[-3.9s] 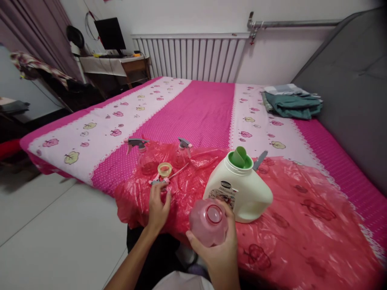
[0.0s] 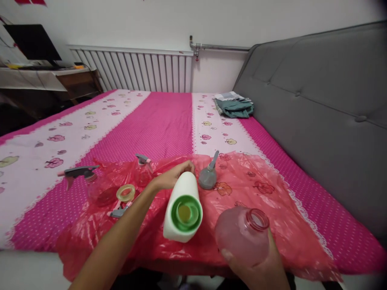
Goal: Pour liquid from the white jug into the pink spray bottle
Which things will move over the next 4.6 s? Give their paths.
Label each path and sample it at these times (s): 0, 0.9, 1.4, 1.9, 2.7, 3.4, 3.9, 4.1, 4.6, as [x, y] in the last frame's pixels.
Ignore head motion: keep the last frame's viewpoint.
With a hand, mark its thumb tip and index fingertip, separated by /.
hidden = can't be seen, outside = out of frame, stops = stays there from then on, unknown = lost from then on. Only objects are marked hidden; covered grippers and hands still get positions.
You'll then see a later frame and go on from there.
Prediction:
translucent pink spray bottle: [242, 235] [255, 237] [244, 223] [241, 214] [236, 202] [237, 197] [238, 193] stops
white jug with green spout: [183, 207] [150, 198] [144, 210] [140, 210] [152, 206] [148, 203] [147, 201] stops
left hand: [196, 184]/[192, 175] [136, 176]/[126, 168] [122, 206]/[131, 182] [120, 199]/[136, 186] [135, 195]/[148, 183] [130, 198]/[150, 180] [128, 198]/[149, 178] [128, 198]/[149, 178] [131, 194]/[149, 178]
right hand: [223, 242]/[244, 214] [232, 246]/[253, 216] [226, 229]/[247, 202] unknown

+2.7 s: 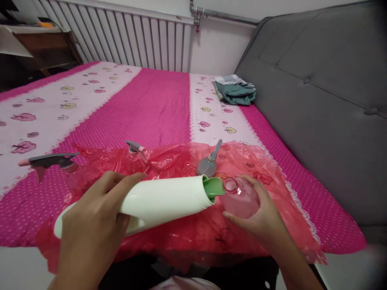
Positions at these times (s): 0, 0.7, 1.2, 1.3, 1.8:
translucent pink spray bottle: [240, 197] [243, 192] [244, 188] stops
white jug with green spout: [145, 205] [140, 202] [138, 200] stops
left hand: [122, 192]/[140, 176] [117, 196]/[142, 173] [114, 197]/[141, 171] [113, 197]/[140, 171] [117, 192]/[140, 171]
right hand: [224, 207]/[238, 178] [228, 199]/[241, 173] [231, 195]/[243, 168] [231, 195]/[243, 168] [235, 192]/[244, 167]

